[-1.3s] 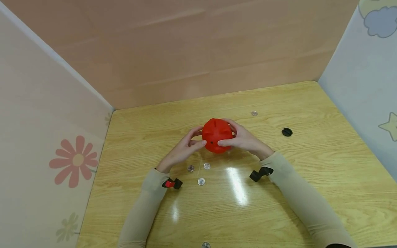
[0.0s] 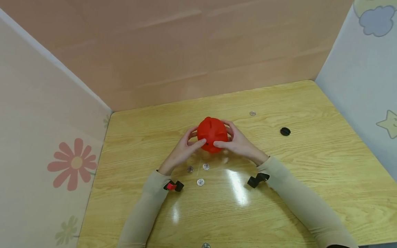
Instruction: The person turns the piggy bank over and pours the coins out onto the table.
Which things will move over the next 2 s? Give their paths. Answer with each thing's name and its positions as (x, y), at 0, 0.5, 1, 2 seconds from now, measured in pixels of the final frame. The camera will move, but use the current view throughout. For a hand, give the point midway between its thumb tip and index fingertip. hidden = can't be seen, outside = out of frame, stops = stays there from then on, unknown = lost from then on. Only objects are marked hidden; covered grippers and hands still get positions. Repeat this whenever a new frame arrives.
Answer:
red piggy bank: (212, 134) (212, 138) (210, 135) (197, 127)
left hand: (206, 134) (206, 135) (205, 135) (191, 129)
right hand: (219, 132) (219, 134) (217, 132) (208, 126)

